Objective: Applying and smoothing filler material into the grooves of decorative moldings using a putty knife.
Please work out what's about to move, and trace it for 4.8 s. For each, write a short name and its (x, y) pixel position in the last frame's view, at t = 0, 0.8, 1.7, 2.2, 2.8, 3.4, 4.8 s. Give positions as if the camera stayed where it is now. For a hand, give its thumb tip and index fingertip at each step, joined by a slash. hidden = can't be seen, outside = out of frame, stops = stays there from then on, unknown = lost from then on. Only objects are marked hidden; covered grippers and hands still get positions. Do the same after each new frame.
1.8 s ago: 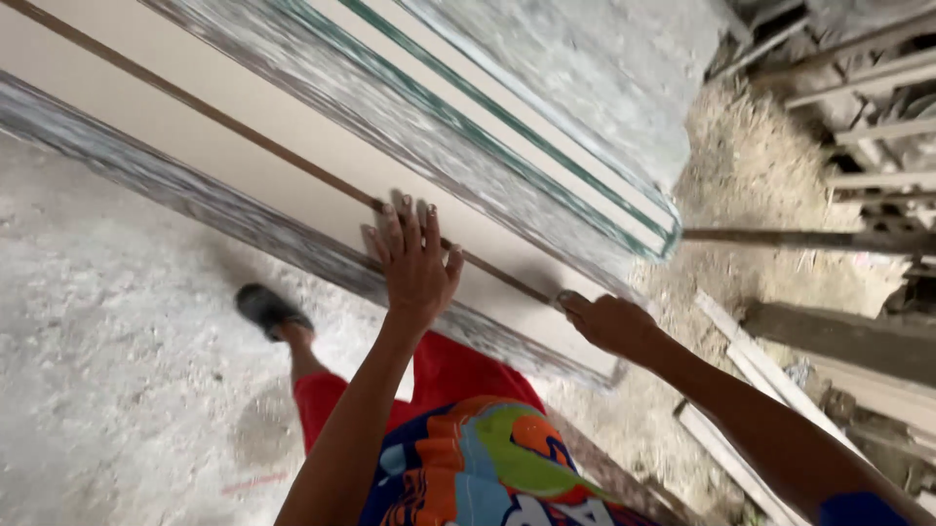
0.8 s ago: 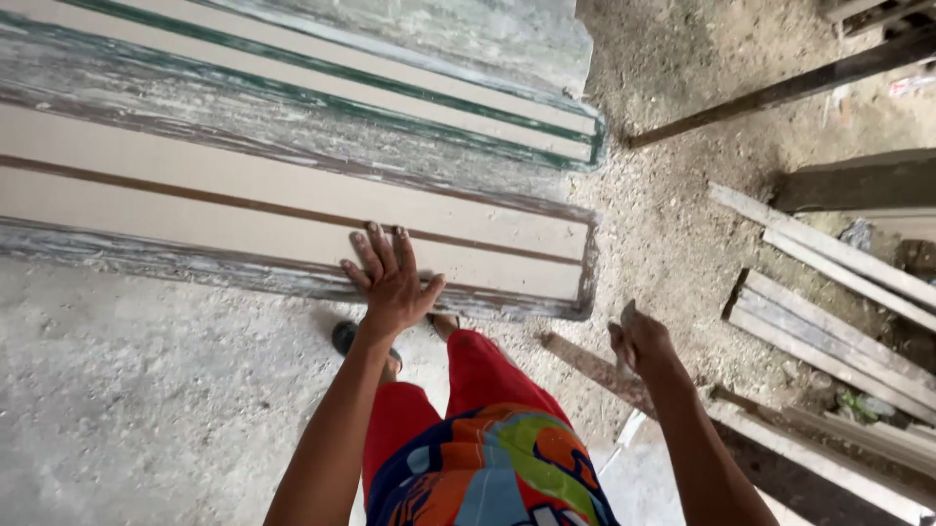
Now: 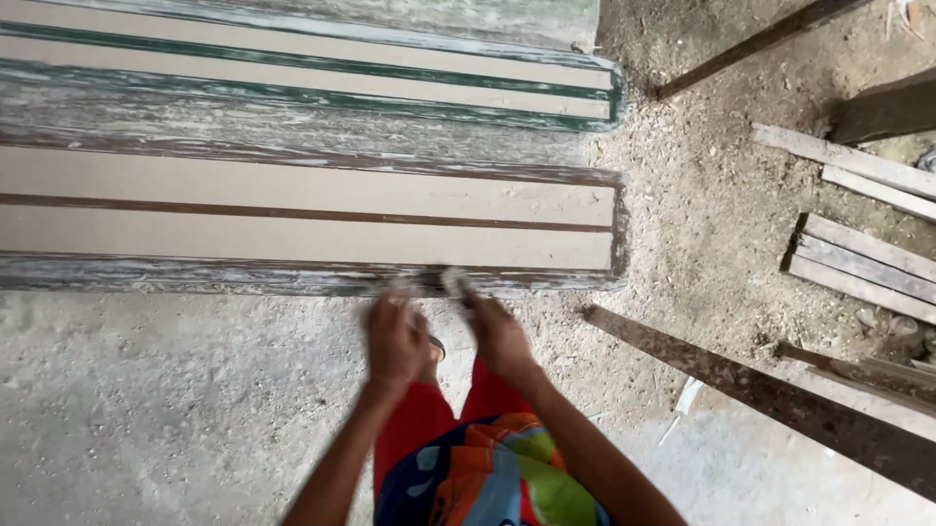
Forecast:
small putty knife with dark handle: (453, 285) (499, 280) (679, 297) (596, 120) (599, 50) (605, 23) (518, 15)
left hand: (427, 310)/(415, 284) (412, 261)/(361, 221) (540, 311)/(534, 293) (330, 148)/(285, 124) outside outside outside
right hand: (483, 317)/(481, 289) (518, 299)/(521, 280) (679, 286)/(683, 265) (595, 126)/(591, 100) (622, 64)/(609, 44) (603, 43)/(580, 26) (507, 17)/(507, 24)

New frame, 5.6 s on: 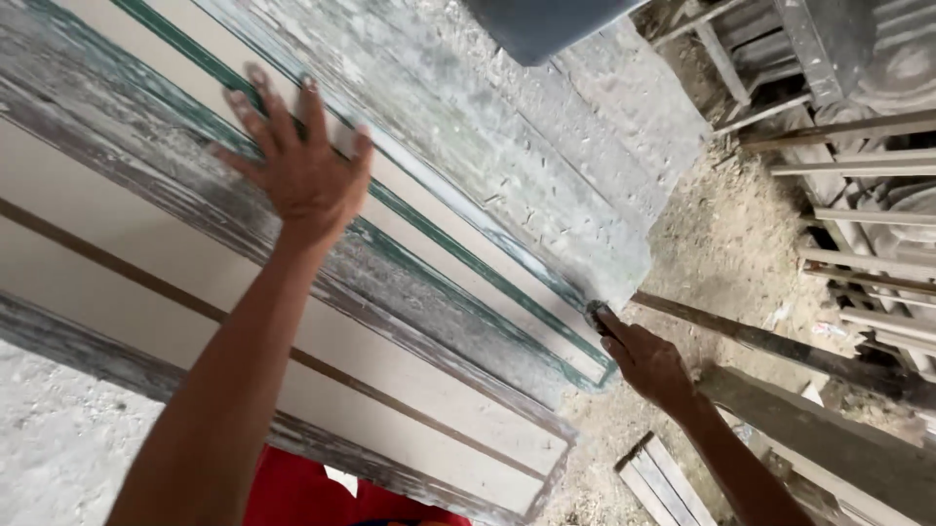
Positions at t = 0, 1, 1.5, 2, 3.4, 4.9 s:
small putty knife with dark handle: (601, 320) (560, 288) (501, 223) (454, 191) (457, 220) (407, 142)
left hand: (354, 116)/(286, 67) (310, 84)/(243, 34) (318, 99)/(250, 43) (333, 110)/(256, 42) (291, 94)/(179, 40) outside
right hand: (613, 339)/(611, 310) (558, 296)/(548, 268) (514, 252)/(506, 226) (463, 216)/(460, 192) (448, 226)/(443, 193) (382, 123)/(393, 105)

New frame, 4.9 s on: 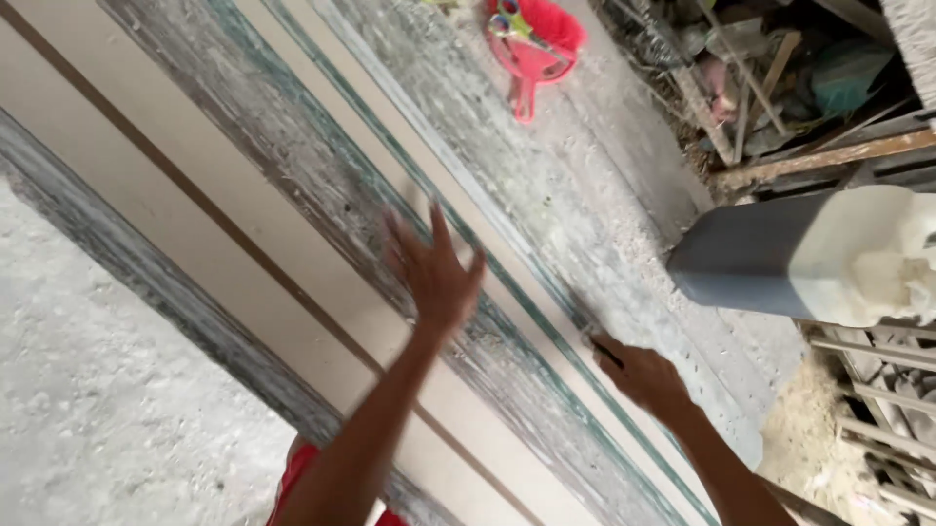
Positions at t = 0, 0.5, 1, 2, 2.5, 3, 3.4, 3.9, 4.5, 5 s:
small putty knife with dark handle: (601, 346) (582, 313) (543, 273) (556, 268) (561, 278) (548, 270) (547, 268) (537, 244) (460, 153) (443, 130)
left hand: (484, 242)/(426, 199) (444, 170)/(352, 118) (447, 174)/(356, 120) (445, 177)/(353, 126) (446, 172)/(356, 124) (445, 175)/(358, 128) (448, 178)/(362, 130) (406, 132)/(321, 94) (412, 122)/(326, 74) (404, 124)/(323, 78)
right hand: (587, 333)/(584, 313) (575, 322)/(571, 298) (546, 288)/(545, 270) (558, 276)/(553, 255) (548, 265)/(546, 251) (539, 273)/(535, 255) (540, 273)/(538, 253) (524, 246)/(521, 227) (465, 171)/(469, 164) (443, 139)/(444, 128)

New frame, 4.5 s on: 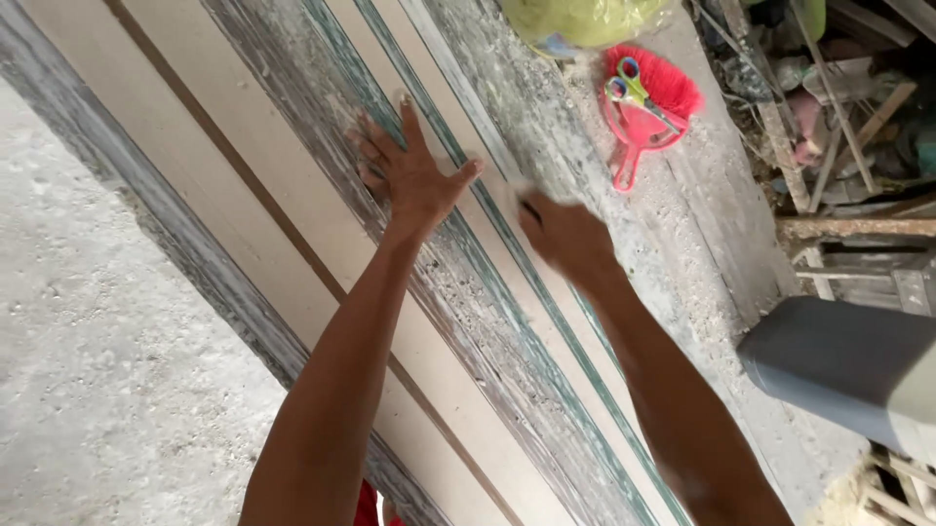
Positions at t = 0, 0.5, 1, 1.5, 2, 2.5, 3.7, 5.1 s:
small putty knife with dark handle: (525, 203) (512, 178) (514, 147) (532, 179) (546, 215) (567, 258) (512, 168) (542, 229)
left hand: (481, 164)/(401, 99) (472, 163)/(397, 101) (485, 179)/(412, 131) (427, 53)/outside (438, 54)/outside (441, 57)/outside (448, 81)/(352, 21) (373, 9)/outside
right hand: (527, 226)/(531, 214) (511, 190)/(513, 173) (512, 171)/(514, 154) (535, 199)/(537, 180) (544, 226)/(545, 209) (556, 260)/(556, 235) (510, 187)/(511, 165) (528, 227)/(535, 206)

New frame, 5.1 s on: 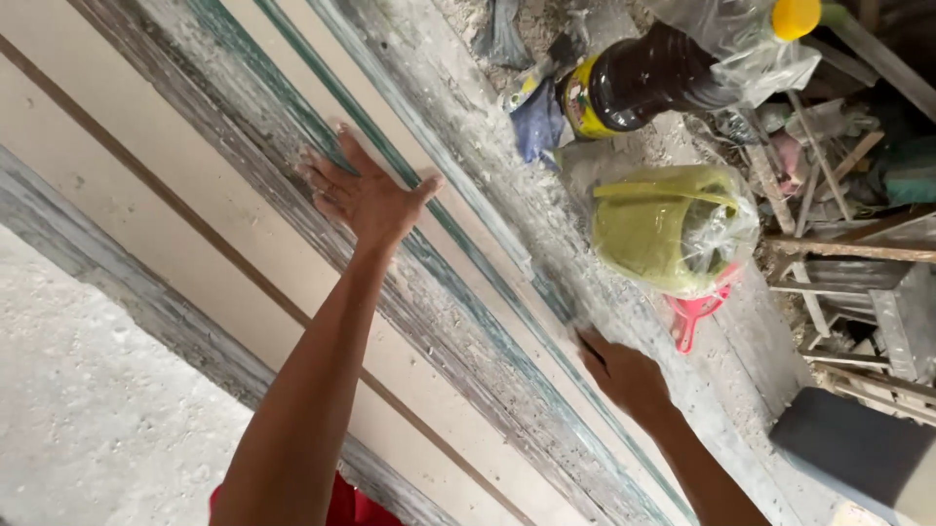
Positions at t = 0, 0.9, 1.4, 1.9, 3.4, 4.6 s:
small putty knife with dark handle: (585, 342) (569, 316) (562, 296) (543, 269) (489, 208) (541, 273)
left hand: (438, 178)/(336, 132) (443, 183)/(341, 140) (445, 183)/(341, 141) (446, 182)/(345, 141) (451, 188)/(357, 149) (389, 127)/(284, 70)
right hand: (575, 343)/(575, 319) (561, 321)/(558, 295) (551, 300)/(547, 276) (536, 277)/(531, 254) (495, 229)/(494, 207) (530, 273)/(529, 249)

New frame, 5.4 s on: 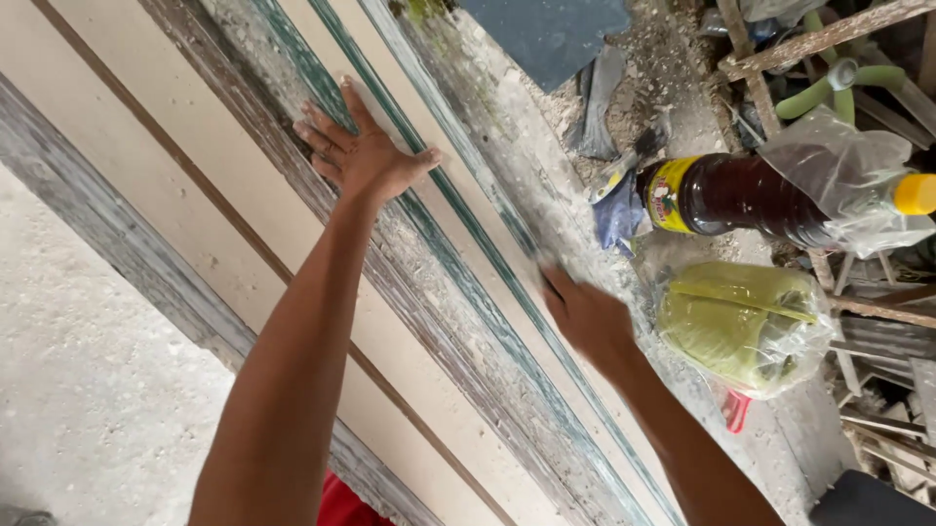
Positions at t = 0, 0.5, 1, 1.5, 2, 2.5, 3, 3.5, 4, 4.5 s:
small putty knife with dark handle: (548, 278) (548, 268) (593, 289) (547, 212) (630, 353) (543, 236) (545, 291) (585, 342) (554, 333) (550, 324)
left hand: (438, 150)/(338, 79) (444, 149)/(342, 78) (444, 155)/(340, 88) (445, 148)/(344, 83) (442, 137)/(341, 65) (450, 139)/(346, 66) (441, 197)/(338, 142) (402, 154)/(281, 75) (400, 162)/(281, 90) (407, 169)/(289, 94)
right hand: (542, 286)/(542, 260) (545, 278)/(544, 251) (578, 286)/(574, 265) (554, 231)/(556, 239) (629, 367)/(632, 336) (538, 249)/(539, 226) (543, 304)/(543, 276) (574, 348)/(576, 318) (545, 330)/(546, 299) (539, 330)/(543, 300)

